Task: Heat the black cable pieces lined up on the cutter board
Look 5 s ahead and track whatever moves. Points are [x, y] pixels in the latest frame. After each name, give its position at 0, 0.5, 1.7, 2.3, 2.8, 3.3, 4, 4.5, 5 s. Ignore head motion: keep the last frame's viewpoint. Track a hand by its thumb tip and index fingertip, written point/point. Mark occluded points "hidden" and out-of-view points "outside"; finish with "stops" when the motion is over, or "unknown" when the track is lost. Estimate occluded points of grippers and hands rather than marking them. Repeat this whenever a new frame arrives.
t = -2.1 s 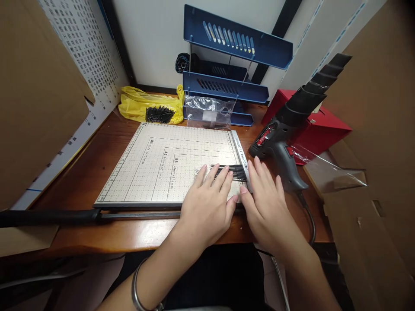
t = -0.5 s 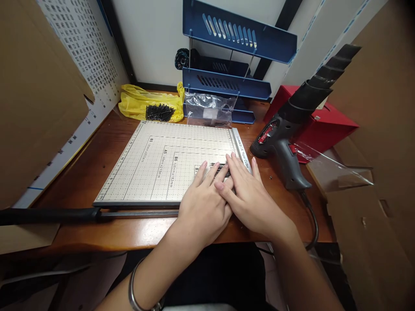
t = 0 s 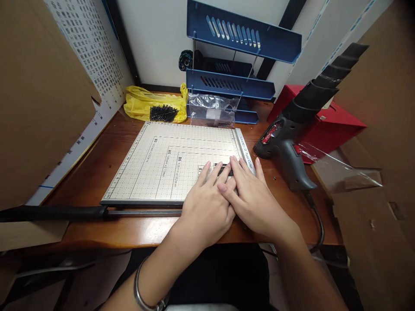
left hand: [239, 196]/[242, 170] [215, 188]/[217, 167] [218, 174]/[219, 163] [219, 174]/[220, 166] [221, 177]/[224, 165] [224, 180]/[219, 159] [234, 188]/[214, 159] [229, 184]/[210, 157] [233, 192]/[223, 170]

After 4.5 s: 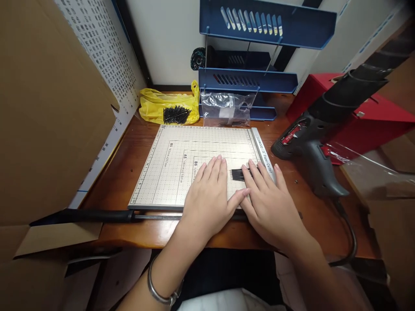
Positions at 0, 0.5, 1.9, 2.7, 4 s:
left hand: [249, 190]/[226, 161] [253, 201]/[240, 175] [259, 211]/[237, 170] [261, 214]/[238, 167] [256, 206]/[238, 173]

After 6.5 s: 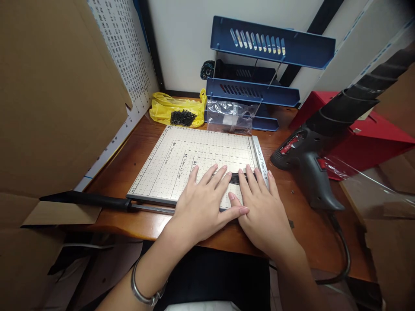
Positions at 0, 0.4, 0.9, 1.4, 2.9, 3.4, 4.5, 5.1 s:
bunch of black cable pieces: [238, 178] [237, 178] [237, 179] [238, 178] [251, 180] stops
left hand: [245, 205]/[232, 173] [247, 205]/[230, 167] [246, 204]/[228, 169] [249, 212]/[238, 178] [268, 233]/[248, 179] unknown
right hand: [233, 193]/[239, 171] [232, 194]/[239, 171] [232, 193]/[239, 170] [234, 194]/[241, 170] [261, 188]/[261, 183] [260, 183]/[268, 165] [261, 186]/[267, 170] [258, 176]/[264, 161]

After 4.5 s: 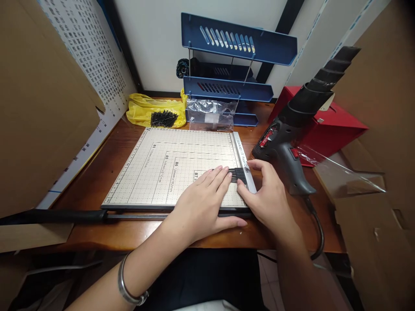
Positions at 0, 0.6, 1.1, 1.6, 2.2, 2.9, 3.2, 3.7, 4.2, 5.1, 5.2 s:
right hand: [242, 180]/[247, 164] [239, 171]/[244, 156] [241, 173]/[244, 156] [248, 183]/[245, 164] [242, 168]/[244, 152] [241, 177]/[245, 157] [246, 179]/[247, 159] [246, 174]/[247, 156] [242, 163]/[235, 167] [288, 159]/[296, 144] [287, 159]/[293, 146]

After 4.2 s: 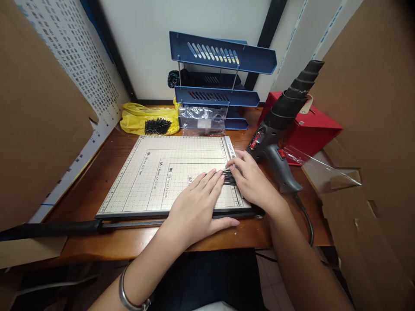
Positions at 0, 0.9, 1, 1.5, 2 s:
left hand: [242, 227]/[224, 176] [217, 198]/[202, 163] [210, 197]/[196, 164] [209, 199]/[197, 168] [207, 198]/[195, 168]
right hand: [233, 166]/[227, 170] [275, 160]/[281, 146] [275, 160]/[279, 148] [275, 161]/[278, 149] [286, 133]/[249, 131]

